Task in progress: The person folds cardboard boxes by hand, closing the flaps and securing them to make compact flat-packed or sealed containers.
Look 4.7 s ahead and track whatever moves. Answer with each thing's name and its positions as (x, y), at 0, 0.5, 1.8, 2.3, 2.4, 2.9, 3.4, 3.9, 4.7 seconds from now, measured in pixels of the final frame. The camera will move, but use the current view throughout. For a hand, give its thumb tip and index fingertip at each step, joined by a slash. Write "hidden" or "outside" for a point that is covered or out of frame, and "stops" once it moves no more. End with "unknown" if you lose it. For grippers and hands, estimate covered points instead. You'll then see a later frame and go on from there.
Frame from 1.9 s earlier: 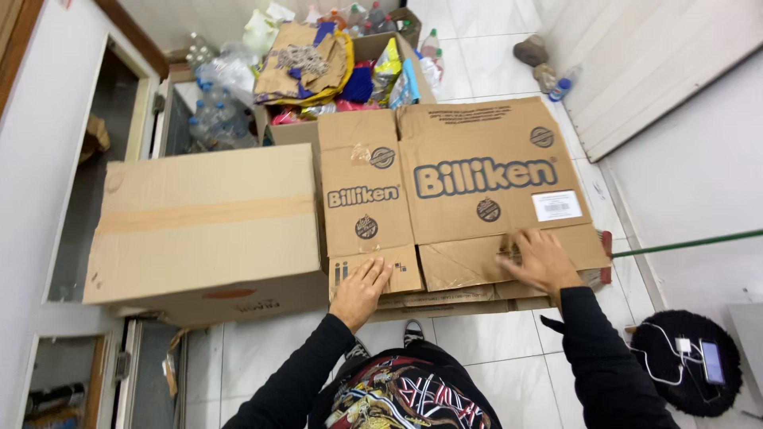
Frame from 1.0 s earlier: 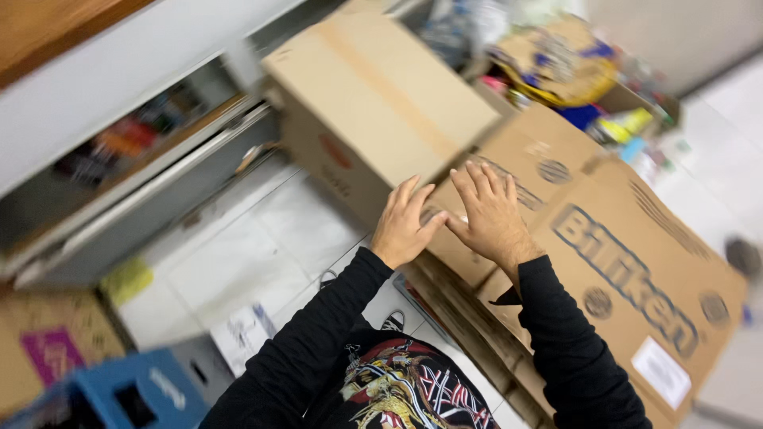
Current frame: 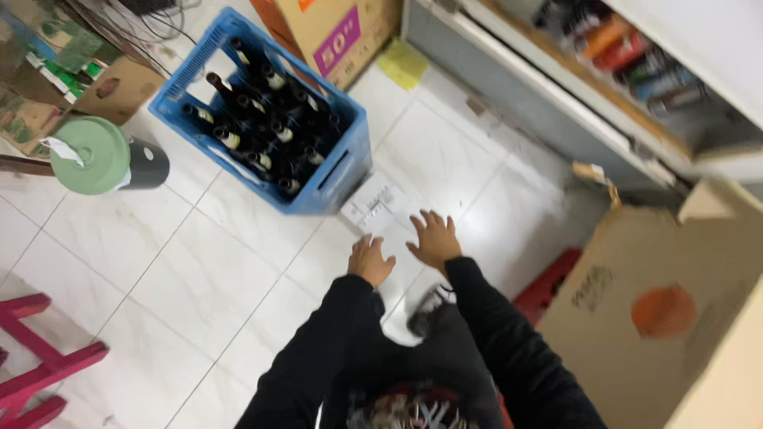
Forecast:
white Guaymallen cardboard box: (378, 205) (378, 205) (386, 191) (428, 164) (442, 157) (712, 128) outside outside outside
left hand: (396, 258)/(381, 239) (385, 230)/(373, 217) (392, 204)/(393, 198) (425, 187)/(426, 175) (435, 181)/(441, 170) (612, 205)/(619, 205) outside outside outside
right hand: (407, 245)/(411, 216) (387, 216)/(390, 197) (390, 193)/(383, 165) (431, 142)/(418, 120) (444, 130)/(440, 102) outside outside outside outside

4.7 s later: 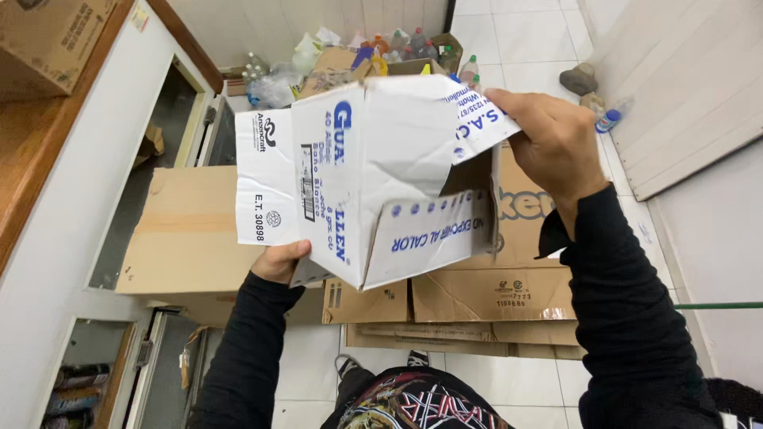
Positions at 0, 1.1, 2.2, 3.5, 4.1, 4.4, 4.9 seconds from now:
white Guaymallen cardboard box: (372, 185) (510, 145) (486, 228) (489, 223) (485, 220) (454, 201) (208, 156)
left hand: (311, 239)/(319, 204) (466, 253)/(434, 160) (423, 244)/(411, 217) (345, 283)/(332, 249) (328, 270)/(327, 242) (327, 260)/(325, 225) (216, 239)/(200, 182)
right hand: (501, 108)/(483, 92) (590, 167)/(584, 207) (501, 249)/(521, 218) (489, 275)/(524, 279) (486, 281)/(528, 297) (434, 257)/(451, 251) (215, 207)/(231, 209)

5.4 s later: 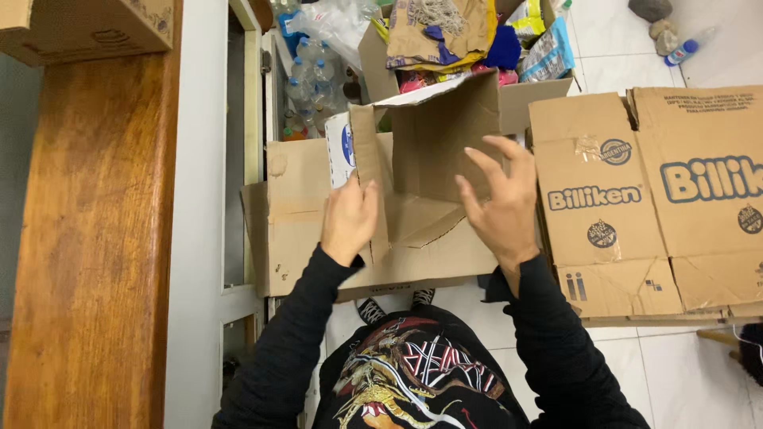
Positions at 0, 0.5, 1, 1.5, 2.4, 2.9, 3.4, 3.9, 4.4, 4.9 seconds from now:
white Guaymallen cardboard box: (417, 167) (427, 178) (397, 171) (406, 174) (393, 168) (390, 179) (387, 179) (389, 179) (390, 182) (404, 189)
left hand: (369, 184)/(366, 178) (360, 180)/(365, 169) (360, 199)/(318, 146) (408, 252)/(393, 193) (380, 200)/(364, 175) (389, 172)/(346, 143) (342, 169)/(324, 147) (380, 165)/(363, 152) (358, 159)/(336, 152) (355, 194)/(349, 185)
right hand: (462, 172)/(467, 148) (501, 132)/(491, 110) (462, 125)/(435, 97) (451, 120)/(429, 87) (437, 96)/(435, 70) (394, 136)/(412, 127) (413, 143)/(423, 147) (404, 163)/(407, 154) (446, 132)/(441, 124) (449, 176)/(454, 160)

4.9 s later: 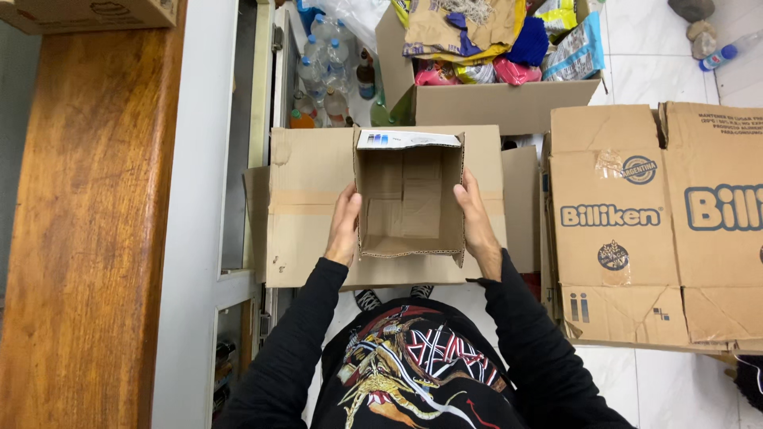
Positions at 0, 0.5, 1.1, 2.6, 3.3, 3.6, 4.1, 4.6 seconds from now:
white Guaymallen cardboard box: (409, 194) (411, 195) (415, 198) (406, 205) (402, 209) (402, 210) (398, 217) (329, 183)
left hand: (357, 196)/(352, 184) (366, 228)/(356, 185) (413, 266)/(398, 211) (391, 193)/(375, 181) (346, 190)/(337, 176) (410, 204)/(390, 183) (386, 224)/(351, 197) (299, 211)/(239, 181)
right hand: (458, 186)/(465, 167) (443, 158)/(422, 139) (445, 148)/(428, 128) (426, 174)/(427, 179) (425, 184)/(430, 189) (404, 202)/(411, 190) (448, 201)/(433, 191) (358, 162)/(352, 145)

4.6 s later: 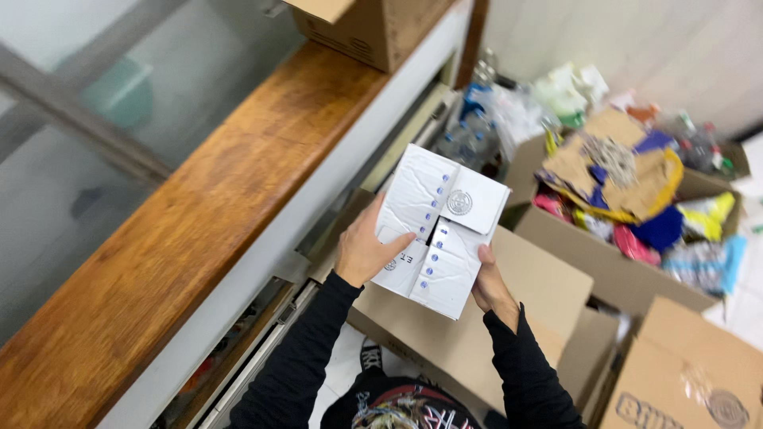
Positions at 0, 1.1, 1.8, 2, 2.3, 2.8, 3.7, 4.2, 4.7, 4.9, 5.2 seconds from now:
white Guaymallen cardboard box: (436, 230) (287, 105) (266, 84) (257, 90) stops
brown Billiken cardboard box: (691, 375) (691, 375) (691, 375) (691, 375) (691, 375) (691, 375) outside outside (690, 419) (661, 368) (549, 305)
left hand: (414, 235)/(384, 189) (269, 131)/(228, 101) (277, 118)/(226, 73) (318, 132)/(277, 83) (443, 207)/(432, 152) (648, 419)/(648, 369) (654, 395)/(633, 377) (564, 347)/(564, 341) (435, 254)/(449, 253) (415, 230)/(444, 240) (437, 173)/(429, 154)
right hand: (479, 227)/(474, 213) (276, 98)/(316, 103) (259, 91)/(294, 73) (300, 104)/(325, 80) (438, 180)/(458, 150) outside outside outside outside outside outside

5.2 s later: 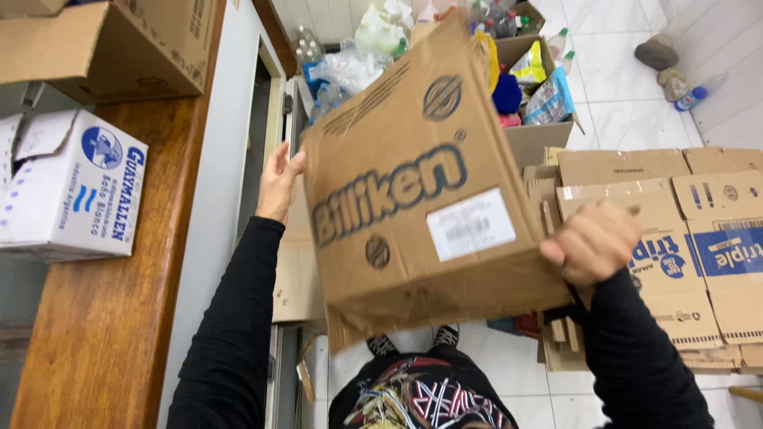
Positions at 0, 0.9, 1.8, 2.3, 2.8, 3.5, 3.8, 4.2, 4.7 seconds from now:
brown Billiken cardboard box: (429, 203) (380, 123) (414, 166) (426, 162) (429, 162) (428, 167) (415, 174) (398, 192) (401, 192)
left hand: (301, 156)/(287, 144) (416, 162)/(344, 154) (292, 202)/(287, 208) (293, 218)/(277, 223) (301, 243)/(319, 197) (299, 190)/(294, 166) (308, 191)/(314, 180) (330, 166)/(275, 143) (285, 163)/(274, 162)
right hand: (552, 247)/(561, 248) (584, 120)/(561, 94) (520, 102)/(484, 77) (536, 88)/(501, 65) (543, 87)/(513, 61) (523, 64)/(500, 62) (510, 76)/(495, 63) (458, 115)/(465, 92) (461, 140)/(456, 134)

